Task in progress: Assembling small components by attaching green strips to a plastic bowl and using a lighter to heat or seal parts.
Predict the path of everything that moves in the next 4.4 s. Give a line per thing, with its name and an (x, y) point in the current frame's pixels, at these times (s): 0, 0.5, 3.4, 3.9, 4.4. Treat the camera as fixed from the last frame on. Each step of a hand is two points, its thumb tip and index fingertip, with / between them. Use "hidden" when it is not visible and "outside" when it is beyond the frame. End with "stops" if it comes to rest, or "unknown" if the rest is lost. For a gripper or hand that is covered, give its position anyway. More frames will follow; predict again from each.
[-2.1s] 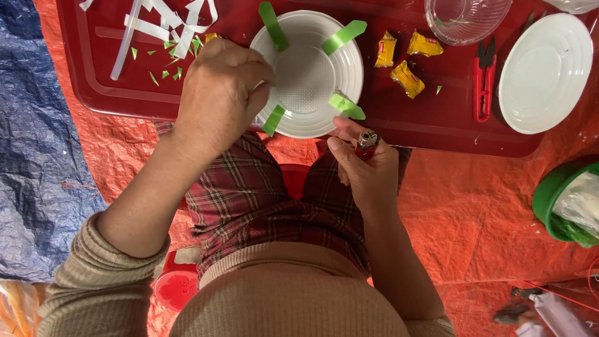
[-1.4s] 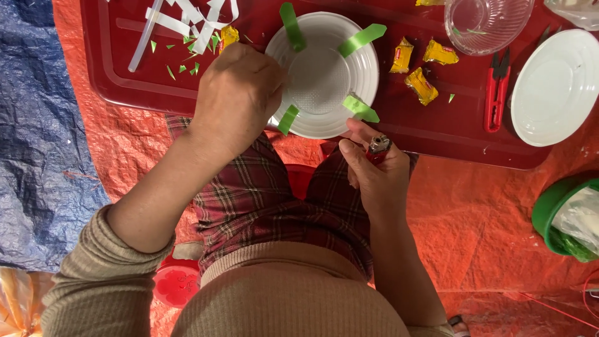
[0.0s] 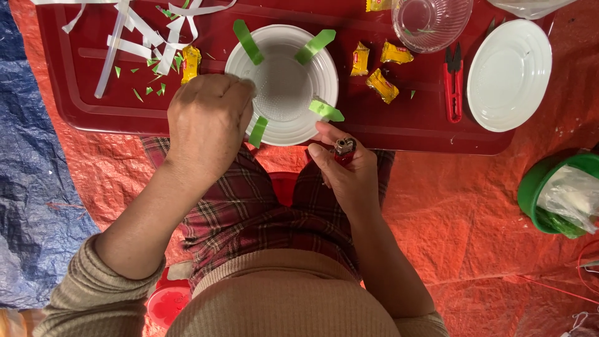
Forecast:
red lighter: (343, 151) (341, 149) (448, 125) stops
left hand: (242, 84)/(246, 92) (244, 87)/(246, 87) (169, 28)/(171, 3) outside outside
right hand: (314, 150)/(322, 127) (306, 150)/(317, 123) outside outside outside

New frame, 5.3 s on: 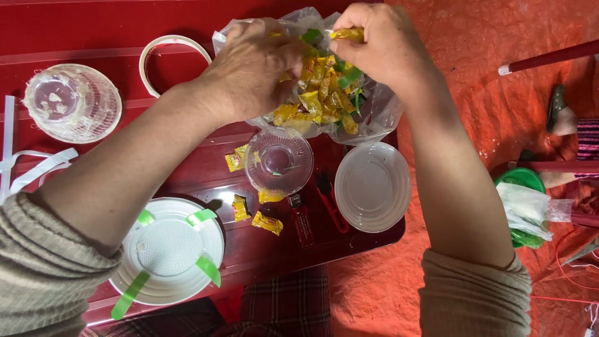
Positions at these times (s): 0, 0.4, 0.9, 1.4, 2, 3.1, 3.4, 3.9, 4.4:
small glue stick piece: hidden hidden hidden hidden (207, 104) (65, 298) outside outside (132, 336)
green ribbon strip: hidden hidden (320, 25) (331, 36) (298, 45) (253, 144) (186, 235) (148, 244) (153, 241)
clear plastic bag of yellow candies: (314, 80) (311, 76) (321, 74) (320, 74) (283, 55) stops
left hand: (284, 88)/(288, 82) (278, 100)/(288, 88) (271, 84)/(279, 79) (274, 69)/(275, 59) (193, 113)/(196, 107) (69, 310)/(54, 303) outside outside/(125, 336) outside/(132, 336)
right hand: (340, 44)/(339, 36) (347, 55)/(352, 25) (337, 32)/(335, 27) (355, 26)/(334, 22) (318, 42)/(315, 39) (258, 160)/(238, 134) (177, 252)/(171, 245) (141, 249)/(134, 247) (146, 241)/(140, 244)

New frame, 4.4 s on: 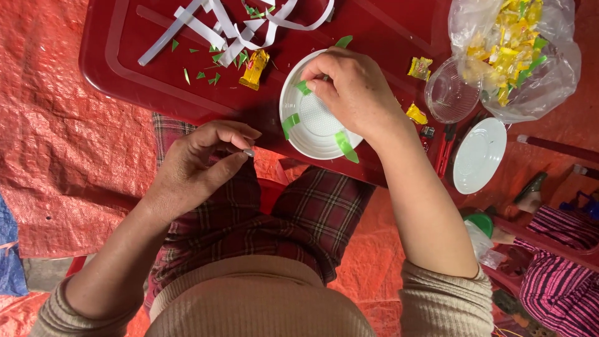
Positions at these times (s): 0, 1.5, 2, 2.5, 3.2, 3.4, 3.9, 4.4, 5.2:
small glue stick piece: (249, 153) (275, 137) (310, 177) (373, 219) (406, 84) (393, 78) (401, 86) stops
white plastic bowl: (321, 106) (321, 106) (321, 106) (321, 106) (321, 106) (321, 106) (321, 106) (333, 111) (334, 109)
left hand: (243, 162)/(246, 152) (267, 146)/(271, 137) (308, 187)/(313, 175) (357, 215)/(367, 218) (240, 139)/(248, 119) (246, 113)/(255, 94) (300, 96)/(308, 87) (279, 102)/(319, 89) (314, 89)/(339, 58)
right hand: (315, 84)/(311, 82) (316, 83)/(317, 74) (323, 198)/(333, 171) (369, 219)/(377, 209) (399, 85)/(411, 88) (394, 81)/(401, 74) (351, 136)/(352, 122) (314, 142)/(324, 122) (312, 144)/(323, 119)

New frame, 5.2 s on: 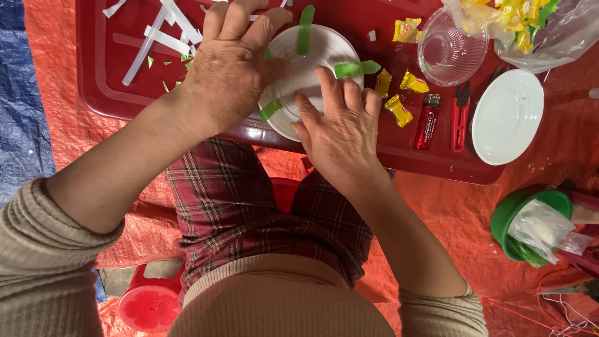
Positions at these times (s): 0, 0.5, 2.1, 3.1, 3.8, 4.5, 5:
green ribbon strip: (305, 30) (305, 30) (311, 38) (355, 19) (332, 49) (332, 24) (322, 28)
left hand: (281, 65)/(294, 25) (271, 21)/(281, 11) (283, 28)/(296, 15) (278, 26)/(270, 25) (245, 143)/(248, 112) (253, 144)/(262, 125) (244, 138)/(253, 113)
right hand: (296, 124)/(301, 96) (380, 76)/(386, 54) (313, 35)/(321, 29) outside/(398, 17) (336, 54)/(347, 47) (345, 10)/(356, 10) (313, 110)/(310, 78)

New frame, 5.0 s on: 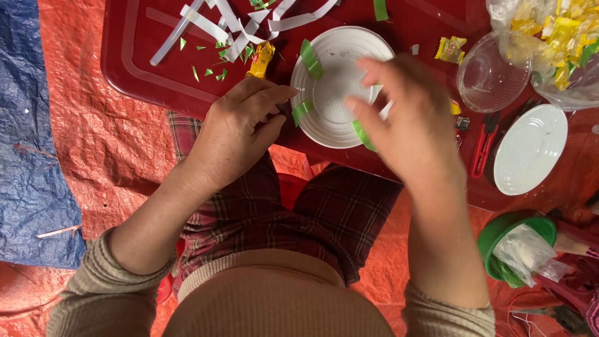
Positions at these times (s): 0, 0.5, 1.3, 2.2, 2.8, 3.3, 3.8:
green ribbon strip: (301, 111) (304, 108) (309, 113) (341, 172) (337, 180) (312, 158) (251, 97)
white plastic bowl: (343, 87) (342, 81) (346, 74) stops
left hand: (275, 115)/(290, 90) (272, 105)/(294, 90) (286, 115)/(299, 99) (323, 178)/(335, 166) (341, 168)/(350, 165) (312, 167)/(321, 156) (253, 99)/(253, 91)
right hand: (354, 97)/(360, 62) (307, 116)/(306, 113) (308, 114)/(314, 111) (336, 164)/(340, 159) (366, 185)/(360, 178) (447, 141)/(473, 138) (441, 144)/(468, 136)

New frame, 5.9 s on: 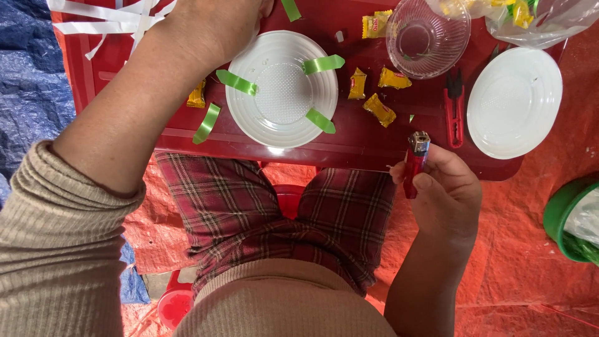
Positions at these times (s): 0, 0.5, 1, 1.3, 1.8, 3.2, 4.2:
red lighter: (415, 164) (321, 188) (285, 195) (289, 192) (294, 188) (314, 192) (404, 168)
small glue stick piece: hidden (266, 144) (273, 187) (266, 192) (269, 188) (258, 165) hidden
right hand: (415, 177)/(419, 147) (316, 208)/(323, 175) (289, 179)/(273, 202) (290, 175)/(276, 200) (298, 172)/(283, 197) (322, 175)/(298, 194) (412, 163)/(387, 150)

